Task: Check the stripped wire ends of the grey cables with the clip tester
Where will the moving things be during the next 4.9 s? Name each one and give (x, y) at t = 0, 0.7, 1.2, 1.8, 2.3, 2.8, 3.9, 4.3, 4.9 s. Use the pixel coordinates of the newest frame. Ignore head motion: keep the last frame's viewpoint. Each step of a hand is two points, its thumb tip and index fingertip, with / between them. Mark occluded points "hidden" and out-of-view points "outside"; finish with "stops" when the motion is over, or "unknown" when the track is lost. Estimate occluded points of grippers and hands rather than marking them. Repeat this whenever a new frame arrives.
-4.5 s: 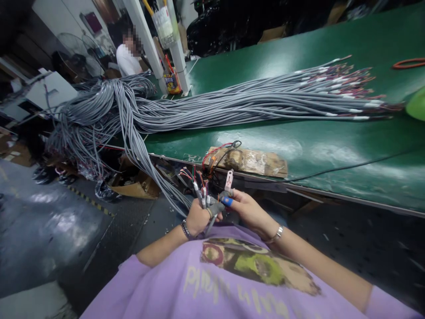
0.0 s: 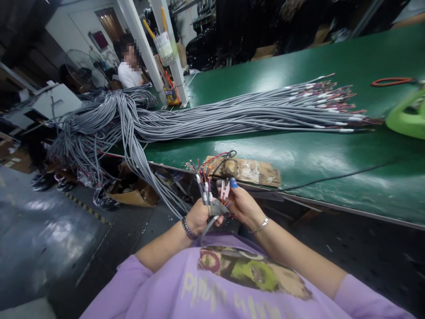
bunch of grey cables with stripped ends: (207, 197) (202, 203) (203, 201) (200, 206) (200, 203) (203, 203) (201, 204) (200, 208) (202, 204)
left hand: (230, 207)/(221, 213) (226, 208)/(220, 219) (230, 203)/(223, 217) (225, 209)/(220, 222) (224, 205)/(219, 219) (227, 202)/(221, 215) (225, 204)/(218, 216) (222, 207)/(217, 219) (225, 201)/(220, 216)
right hand: (226, 177)/(221, 186) (227, 182)/(218, 187) (226, 178)/(219, 187) (223, 205)/(225, 206) (232, 182)/(226, 193) (228, 181)/(217, 187) (226, 195)/(222, 200) (218, 206)/(220, 206) (228, 182)/(215, 188)

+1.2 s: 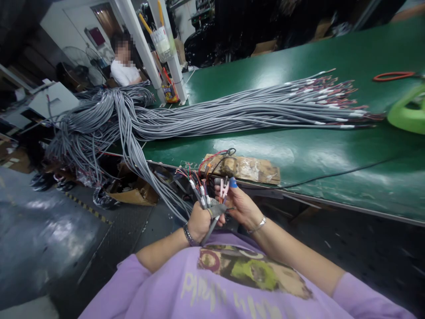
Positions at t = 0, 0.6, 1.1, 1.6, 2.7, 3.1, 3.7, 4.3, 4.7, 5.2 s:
bunch of grey cables with stripped ends: (202, 200) (199, 205) (199, 202) (202, 202) (200, 203) (199, 207) (201, 203) (199, 206) (212, 207) (200, 202)
left hand: (229, 202)/(222, 215) (224, 208)/(219, 220) (223, 204)/(219, 217) (226, 201)/(221, 213) (224, 202)/(217, 215) (222, 206)/(217, 218) (224, 200)/(219, 214) (222, 204)/(217, 215) (236, 221)/(223, 225) (225, 206)/(218, 217)
right hand: (225, 176)/(219, 185) (222, 203)/(224, 205) (231, 181)/(225, 191) (227, 180)/(217, 185) (226, 193)/(221, 198) (217, 204)/(219, 204) (228, 180)/(214, 186) (231, 189)/(222, 198) (217, 210)/(217, 210) (223, 209)/(225, 209)

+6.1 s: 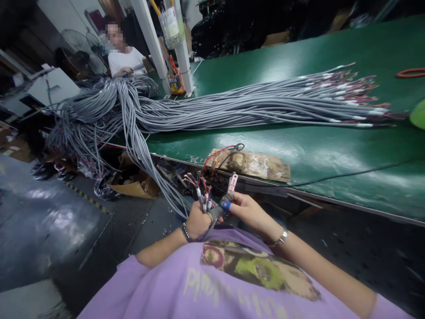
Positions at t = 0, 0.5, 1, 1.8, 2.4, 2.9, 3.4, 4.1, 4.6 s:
bunch of grey cables with stripped ends: (203, 201) (205, 201) (198, 199) (200, 200) (201, 200) (199, 201) (202, 194) (211, 192) (204, 196)
left hand: (230, 208)/(219, 218) (229, 207)/(220, 217) (220, 199)/(214, 210) (223, 205)/(217, 215) (224, 204)/(216, 216) (223, 202)/(215, 215) (227, 200)/(219, 210) (238, 200)/(226, 209) (231, 201)/(224, 212)
right hand: (218, 204)/(224, 206) (219, 198)/(223, 202) (221, 199)/(220, 201) (217, 200)/(221, 204) (216, 201)/(216, 202) (215, 199)/(217, 203) (233, 174)/(228, 187) (234, 175)/(223, 182) (232, 178)/(228, 184)

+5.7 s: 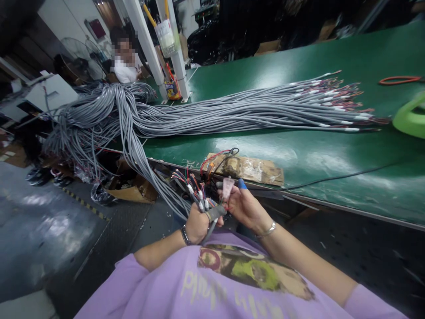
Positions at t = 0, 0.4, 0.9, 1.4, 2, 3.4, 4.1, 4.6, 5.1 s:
left hand: (227, 205)/(220, 218) (226, 200)/(221, 215) (229, 200)/(220, 212) (222, 202)/(218, 216) (225, 201)/(218, 214) (223, 207)/(217, 220) (221, 206)/(215, 218) (216, 206)/(213, 218) (214, 203)/(209, 213)
right hand: (234, 179)/(222, 186) (230, 180)/(220, 188) (231, 178)/(219, 186) (228, 181)/(221, 184) (232, 183)/(227, 198) (223, 208)/(221, 206) (220, 211)/(219, 208) (213, 204)/(217, 208) (219, 204)/(223, 207)

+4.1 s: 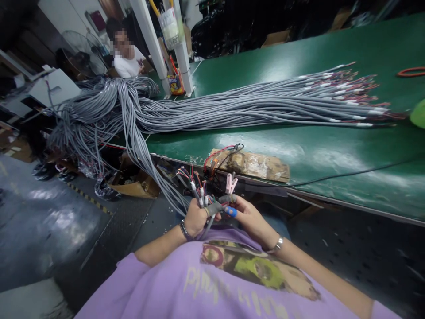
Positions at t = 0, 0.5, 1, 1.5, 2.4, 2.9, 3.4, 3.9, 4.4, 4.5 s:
right hand: (223, 207)/(222, 204) (216, 199)/(219, 204) (222, 199)/(226, 203) (237, 177)/(231, 191) (231, 176)/(226, 180) (234, 178)/(226, 180) (230, 175)/(225, 180) (234, 177)/(224, 180) (232, 174)/(224, 178) (232, 174)/(226, 178)

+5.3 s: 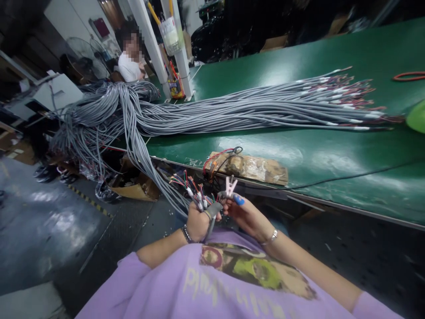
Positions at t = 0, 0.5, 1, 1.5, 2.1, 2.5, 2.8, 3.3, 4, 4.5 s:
bunch of grey cables with stripped ends: (201, 202) (203, 202) (200, 201) (203, 196) (208, 197) (205, 205) (207, 209) (201, 202) (208, 201) (209, 202)
left hand: (221, 201)/(218, 216) (226, 205)/(220, 218) (222, 201)/(217, 215) (228, 197)/(222, 210) (231, 200)/(224, 212) (230, 207)/(225, 221) (232, 214)/(224, 226) (222, 202)/(219, 217) (232, 200)/(226, 215) (232, 203)/(227, 217)
right hand: (232, 196)/(223, 199) (222, 203)/(224, 205) (228, 202)/(225, 204) (236, 181)/(225, 185) (238, 178)/(226, 185) (238, 204)/(230, 205) (226, 210)/(227, 211) (235, 199)/(234, 210) (232, 178)/(228, 185) (231, 179)/(227, 184)

